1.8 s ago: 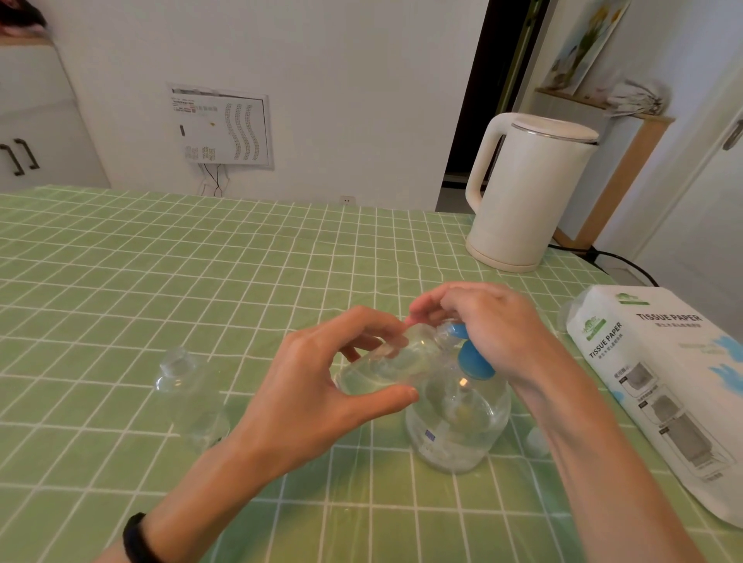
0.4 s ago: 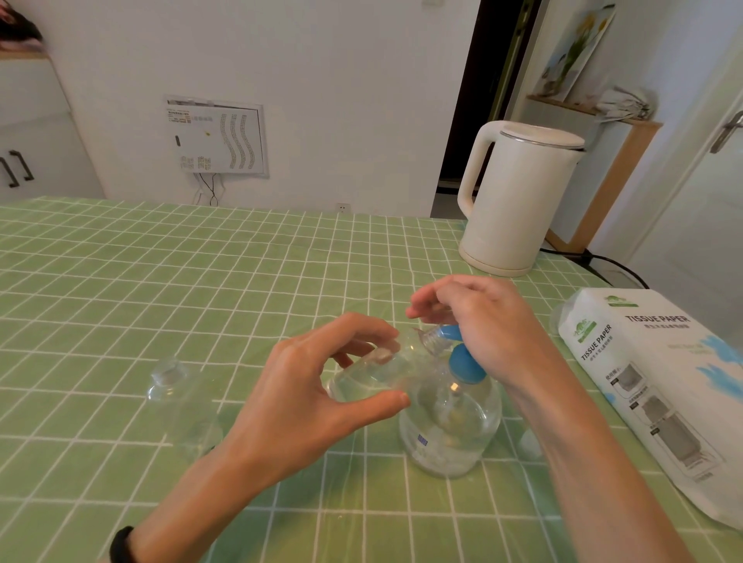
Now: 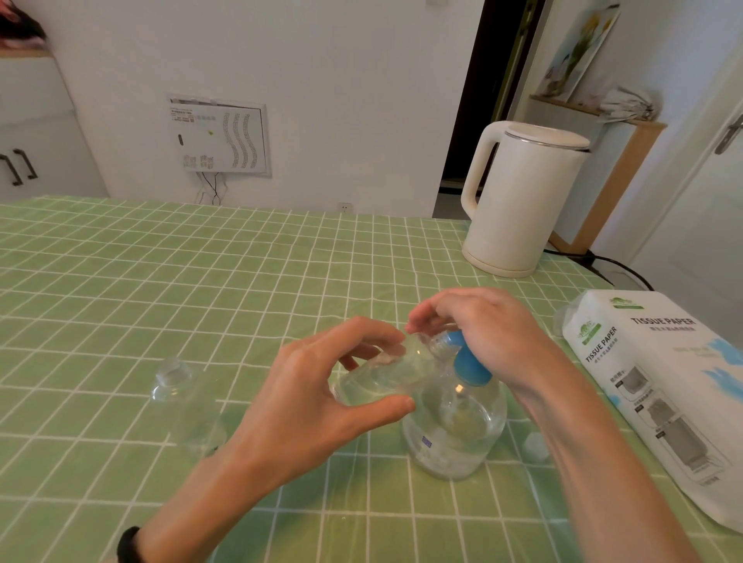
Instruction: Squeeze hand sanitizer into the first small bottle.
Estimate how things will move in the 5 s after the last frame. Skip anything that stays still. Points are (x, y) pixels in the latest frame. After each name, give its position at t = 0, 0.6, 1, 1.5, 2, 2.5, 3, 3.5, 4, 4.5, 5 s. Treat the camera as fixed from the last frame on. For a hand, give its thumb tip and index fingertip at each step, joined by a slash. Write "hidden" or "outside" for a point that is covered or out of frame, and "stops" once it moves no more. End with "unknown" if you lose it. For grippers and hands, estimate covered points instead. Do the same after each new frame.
right hand: (437, 305)/(407, 324) (443, 292)/(407, 304) (436, 312)/(400, 332) (435, 313)/(401, 330) (441, 307)/(406, 321) (444, 303)/(409, 316) (445, 300)/(411, 311) (448, 298)/(412, 309) (446, 296)/(411, 308) stops

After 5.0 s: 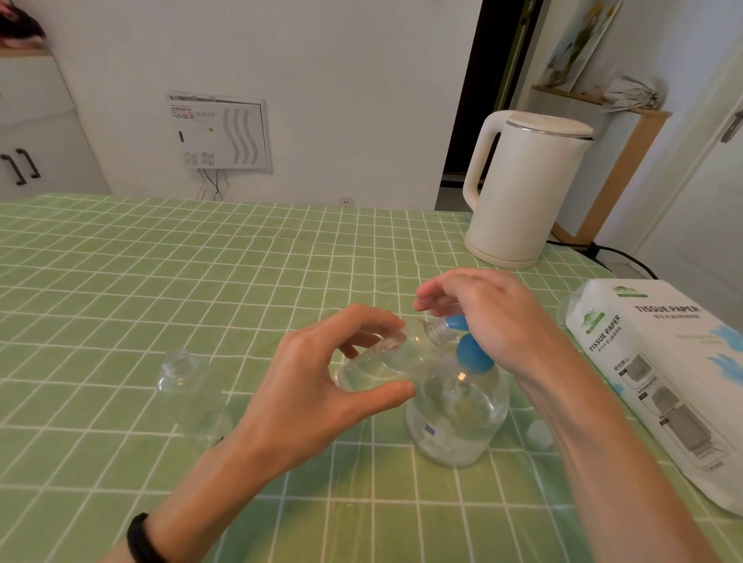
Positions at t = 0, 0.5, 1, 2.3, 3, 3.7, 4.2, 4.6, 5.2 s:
left hand: (415, 388)/(402, 325) (416, 388)/(403, 326) (415, 388)/(403, 327) (412, 383)/(399, 322) (415, 386)/(403, 325) (417, 386)/(405, 325) (415, 383)/(408, 311) stops
right hand: (447, 281)/(412, 297) (450, 284)/(416, 295) (453, 283)/(417, 291) (452, 291)/(414, 302) (453, 291)/(415, 300) (451, 280)/(419, 290) (452, 283)/(417, 291) (453, 293)/(417, 298) (449, 296)/(415, 300)

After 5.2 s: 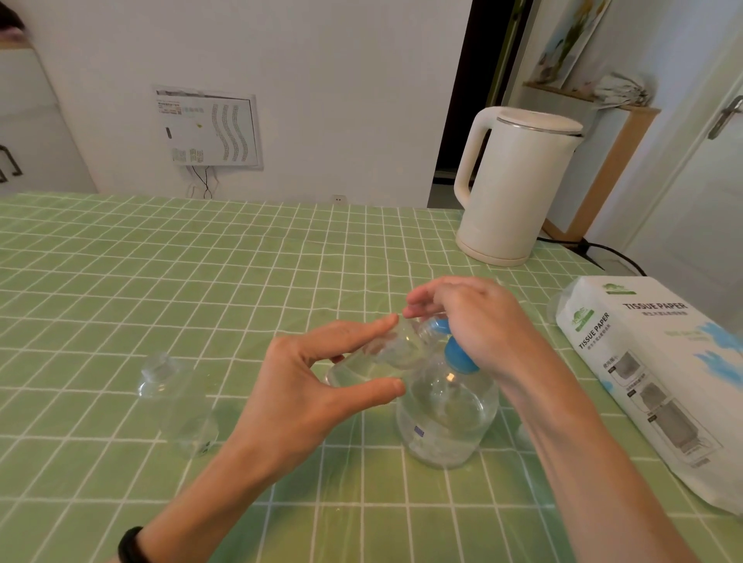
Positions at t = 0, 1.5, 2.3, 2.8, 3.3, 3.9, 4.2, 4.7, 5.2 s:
right hand: (438, 296)/(404, 300) (443, 284)/(408, 293) (443, 290)/(408, 295) (439, 296)/(403, 302) (439, 294)/(403, 300) (437, 297)/(399, 306) (439, 282)/(409, 301) stops

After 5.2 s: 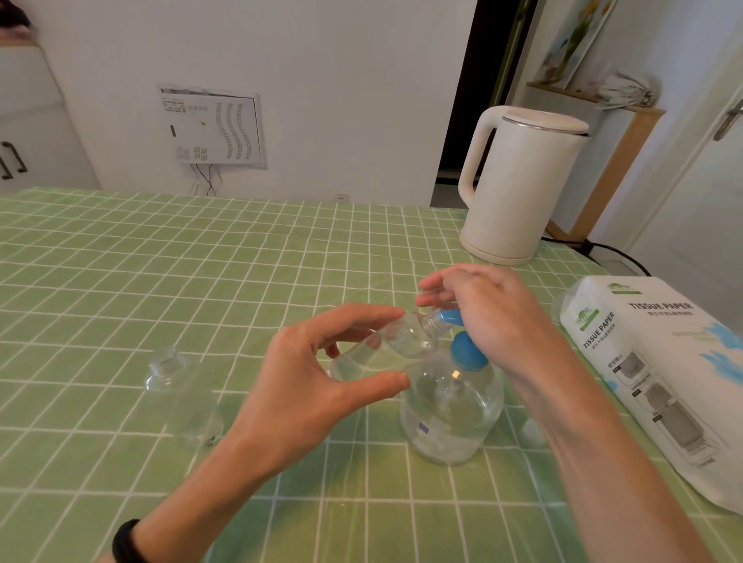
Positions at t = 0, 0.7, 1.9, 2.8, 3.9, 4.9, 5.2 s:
right hand: (448, 276)/(417, 285) (448, 280)/(414, 289) (453, 292)/(414, 294) (450, 278)/(414, 288) (447, 273)/(417, 287) (442, 292)/(409, 300) (444, 274)/(416, 285)

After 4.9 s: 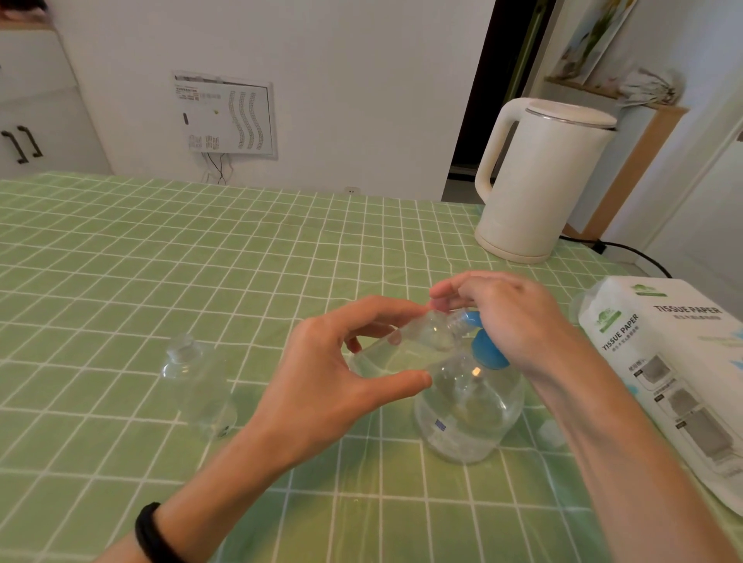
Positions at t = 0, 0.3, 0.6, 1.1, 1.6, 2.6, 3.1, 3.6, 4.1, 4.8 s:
right hand: (462, 288)/(428, 295) (465, 269)/(436, 280) (463, 287)/(429, 291) (467, 274)/(431, 285) (469, 274)/(434, 281) (463, 286)/(424, 296) (459, 292)/(419, 299) (465, 288)/(425, 291) (465, 278)/(429, 284) (466, 288)/(435, 281)

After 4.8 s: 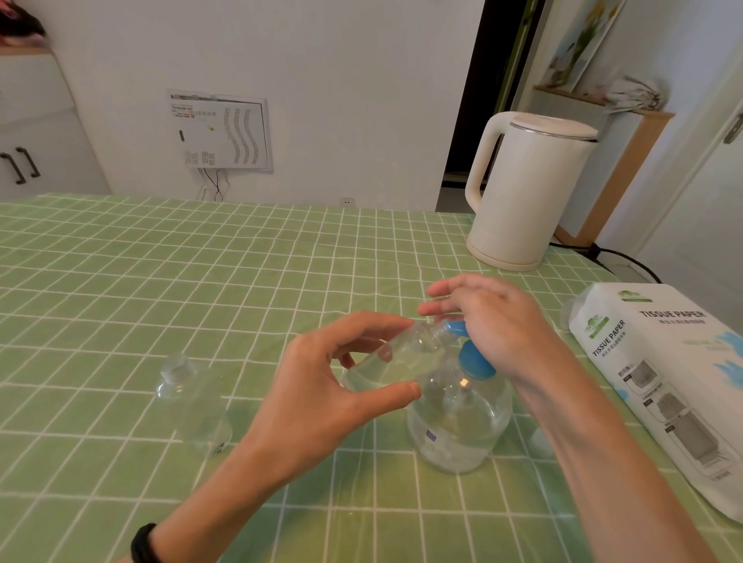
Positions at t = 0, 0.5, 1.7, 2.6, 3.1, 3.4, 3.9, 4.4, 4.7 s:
small clear plastic bottle: (396, 358) (397, 360) (398, 359) (397, 358) (397, 358) (395, 357) (400, 354) (308, 316) (305, 325)
left hand: (416, 388)/(415, 325) (422, 392)/(419, 321) (423, 392)/(416, 323) (416, 390)/(416, 322) (417, 389)/(414, 320) (415, 387)/(411, 320) (415, 382)/(409, 322) (314, 325)/(308, 290) (306, 334)/(304, 296)
right hand: (454, 300)/(423, 294) (452, 300)/(419, 299) (454, 290)/(420, 295) (455, 291)/(418, 295) (457, 288)/(421, 294) (456, 297)/(420, 293) (452, 284)/(421, 288) stops

